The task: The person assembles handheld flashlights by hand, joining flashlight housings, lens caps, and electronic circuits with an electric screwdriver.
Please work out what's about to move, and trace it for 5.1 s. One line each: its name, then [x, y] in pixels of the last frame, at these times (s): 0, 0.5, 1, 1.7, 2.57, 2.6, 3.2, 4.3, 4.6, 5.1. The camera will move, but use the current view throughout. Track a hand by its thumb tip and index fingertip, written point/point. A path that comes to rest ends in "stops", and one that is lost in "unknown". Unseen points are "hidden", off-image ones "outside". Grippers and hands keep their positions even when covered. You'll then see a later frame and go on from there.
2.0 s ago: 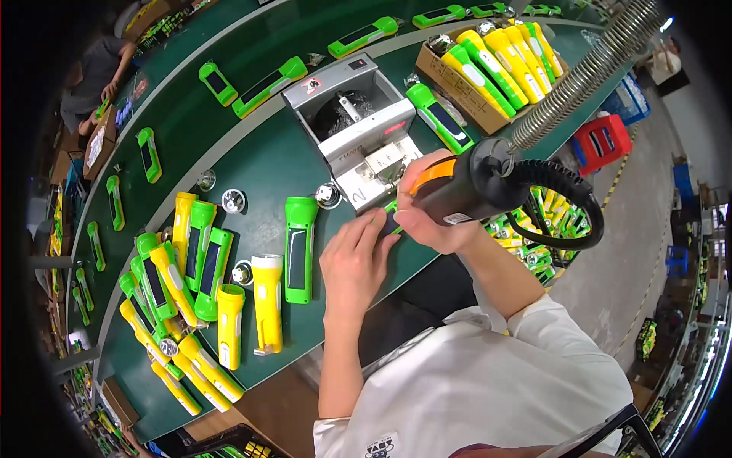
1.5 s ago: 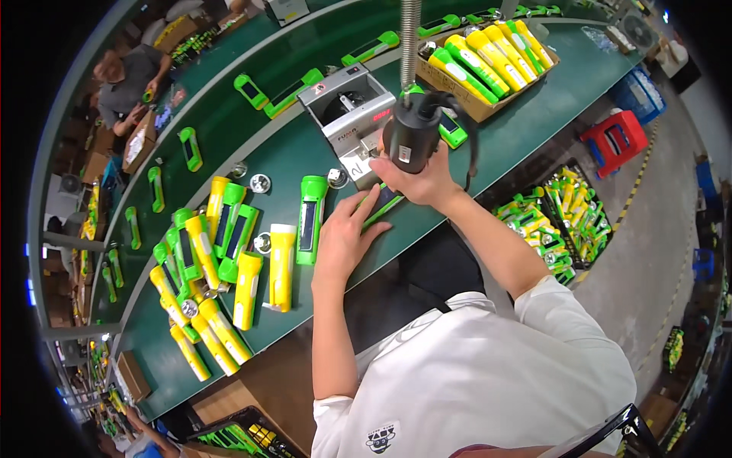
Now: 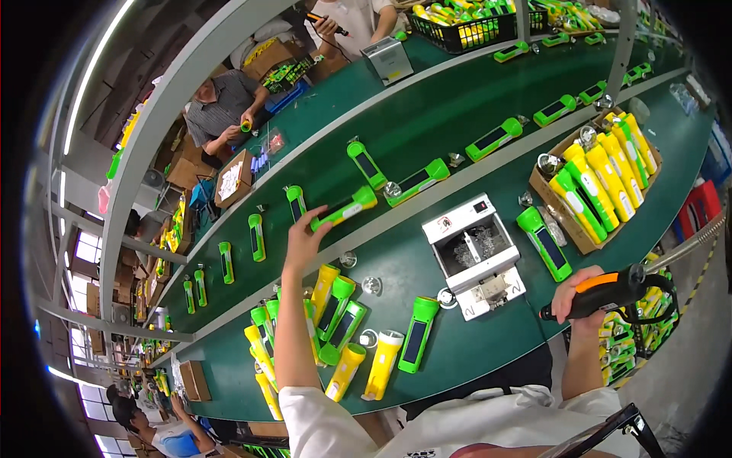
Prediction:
black and orange electric screwdriver: [598, 293] [603, 305] [599, 283] [540, 259] [523, 296] [523, 295] [507, 308] [570, 304] [548, 261] [541, 309]
green solar flashlight: [344, 210] [370, 226] stops
green solar flashlight: [366, 164] [377, 161] [383, 249] [484, 338] [493, 329] [493, 328] [486, 330] [506, 320] [504, 321] [495, 323]
left hand: [329, 228]/[324, 213] [390, 158]/[350, 155] [377, 284]/[366, 242] [473, 358]/[473, 335] [490, 337]/[462, 318] [490, 337]/[462, 318] [490, 338]/[453, 311] [485, 342]/[465, 325] [483, 343]/[468, 327] [485, 340]/[479, 328]
right hand: [603, 319]/[574, 277] [571, 311]/[581, 280] [578, 284]/[579, 251] [490, 278]/[494, 260] [474, 309]/[478, 286] [472, 309]/[477, 286] [457, 326]/[468, 302] [545, 303]/[551, 269] [490, 277]/[501, 254] [491, 322]/[502, 293]

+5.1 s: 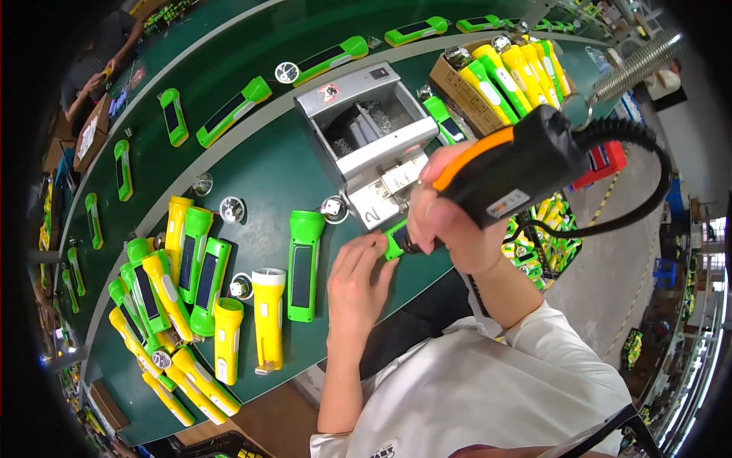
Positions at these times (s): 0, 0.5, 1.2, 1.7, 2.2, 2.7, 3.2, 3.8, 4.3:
black and orange electric screwdriver: [501, 177] [478, 203] [440, 259] [568, 185] [519, 153] [543, 151] [459, 81] [500, 148] [484, 191]
green solar flashlight: [403, 237] [397, 241] [427, 217] [396, 245] [407, 233] [411, 232] [411, 234] [416, 235] [412, 240]
left hand: [393, 262]/[382, 246] [388, 263]/[381, 242] [385, 267]/[383, 243] [368, 286]/[356, 267] [408, 253]/[405, 225] [408, 255]/[403, 228] [408, 258]/[403, 232] stops
right hand: [425, 206]/[430, 166] [398, 239]/[408, 198] [378, 288]/[381, 248] [533, 188]/[528, 142] [430, 167]/[452, 127] [478, 149]/[487, 113] [391, 123]/[400, 110] [435, 163]/[442, 138] [409, 222]/[425, 184]

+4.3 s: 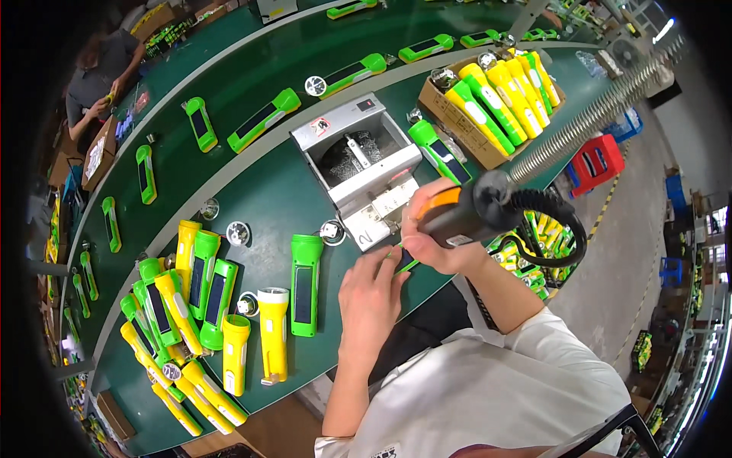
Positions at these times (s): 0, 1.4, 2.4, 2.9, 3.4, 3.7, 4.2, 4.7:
black and orange electric screwdriver: [467, 212] [463, 128] [486, 245] [463, 240] [572, 210] [569, 209] [575, 189] [519, 185]
green solar flashlight: [406, 259] [407, 253] [405, 253] [399, 258] [231, 187] [216, 148] [222, 149] [222, 149]
green solar flashlight: [200, 124] [200, 124] [200, 124] [200, 124] [200, 124] [200, 124] [207, 75] [359, 321]
left hand: [403, 274]/[397, 254] [404, 274]/[399, 252] [404, 275]/[400, 254] [401, 277]/[397, 255] [237, 221]/[221, 184] [218, 169]/[214, 144] [215, 106]/[192, 99] [344, 361]/[333, 320]
right hand: [398, 244]/[410, 208] [395, 152]/[409, 143] [424, 262]/[437, 230] [417, 276]/[422, 243] [573, 230]/[542, 194] [565, 229]/[539, 190] [577, 210]/[545, 167] [482, 202]/[467, 158]

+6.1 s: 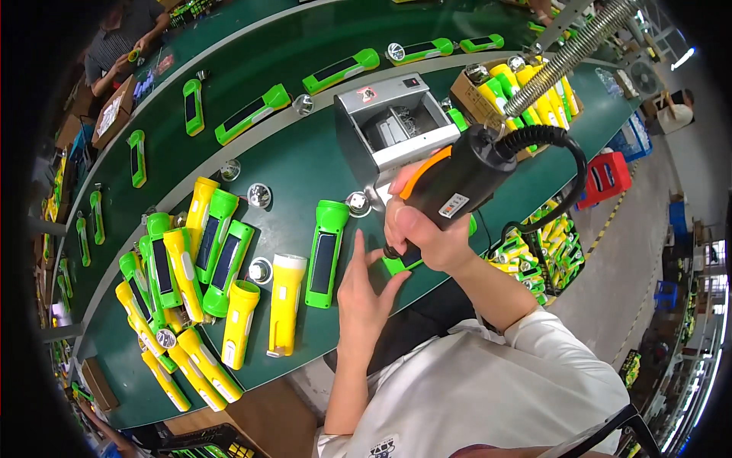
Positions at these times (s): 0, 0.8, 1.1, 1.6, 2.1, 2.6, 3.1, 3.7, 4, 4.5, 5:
black and orange electric screwdriver: [452, 187] [451, 237] [576, 189] [547, 172] [512, 141] [491, 202] [465, 270] [537, 261] [582, 176] [495, 116] [527, 140]
green solar flashlight: [421, 250] [403, 254] [426, 243] [425, 245] [429, 242] [412, 249] [436, 233] [428, 237] [408, 251] [418, 244] [417, 243]
left hand: [403, 273]/[360, 232] [399, 273]/[348, 230] [401, 274]/[365, 239] [400, 276]/[371, 247] [413, 264]/[391, 244] [411, 269]/[392, 243] [408, 271]/[392, 243] [408, 268]/[391, 238] [386, 287]/[375, 268] [415, 265]/[407, 237] [415, 263]/[407, 235]
right hand: [388, 215]/[396, 186] [397, 273]/[398, 234] [558, 199]/[537, 156] [489, 179]/[500, 142] [465, 156]/[454, 135] [435, 234]/[433, 195] [410, 295]/[415, 262] [481, 304]/[480, 252] [569, 179]/[549, 136] [437, 137]/[445, 121] [453, 152]/[465, 126]

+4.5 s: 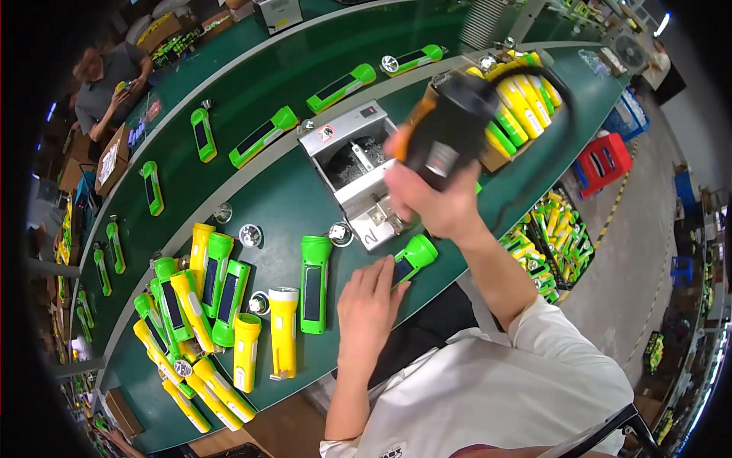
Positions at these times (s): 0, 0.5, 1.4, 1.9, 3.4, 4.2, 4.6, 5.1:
black and orange electric screwdriver: [444, 135] [476, 157] [414, 113] [472, 168] [532, 199] [444, 114] [491, 173] [479, 203]
right hand: [385, 169]/[394, 151] [398, 184]/[410, 155] [363, 148]/[371, 149] [417, 201]/[412, 172] [534, 223]/[503, 170] [390, 141]/[390, 124] [443, 199]/[436, 175] [430, 229]/[428, 200]

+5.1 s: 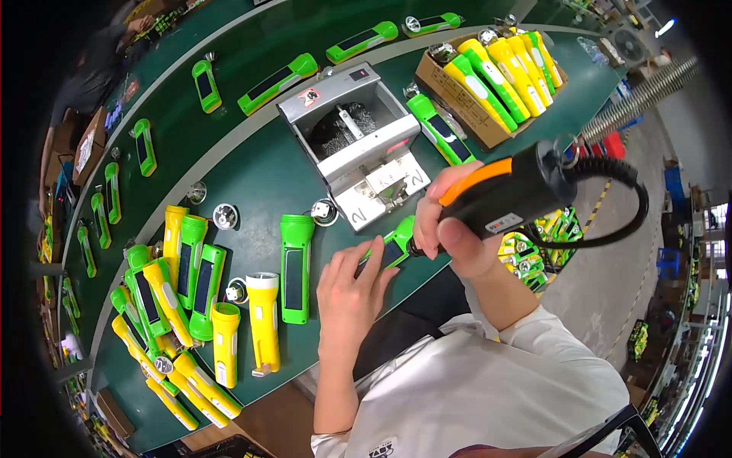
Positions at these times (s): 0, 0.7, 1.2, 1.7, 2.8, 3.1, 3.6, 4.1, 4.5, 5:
black and orange electric screwdriver: [501, 197] [476, 245] [475, 206] [572, 184] [566, 181] [481, 101] [504, 137] [426, 226] [414, 248] [354, 281]
green solar flashlight: [391, 248] [392, 254] [386, 249] [226, 159] [211, 124] stops
green solar flashlight: [206, 86] [206, 86] [206, 86] [206, 86] [262, 284] [375, 303] [400, 259] [382, 275] [377, 278] hidden
left hand: [391, 271]/[380, 241] [395, 275]/[382, 244] [389, 268]/[376, 235] [226, 190]/[213, 154] [262, 351]/[231, 290] [356, 345]/[347, 307] [389, 285]/[353, 249] [390, 286]/[308, 250] [391, 288]/[307, 254] [376, 280]/[306, 254]
right hand: [438, 227]/[435, 185] [416, 284]/[421, 246] [412, 245]/[421, 200] [572, 206]/[538, 165] [526, 213]/[498, 138] [396, 146]/[403, 109] [419, 185]/[400, 147] [341, 277]/[344, 221] [335, 290]/[338, 239] [309, 314]/[299, 277]

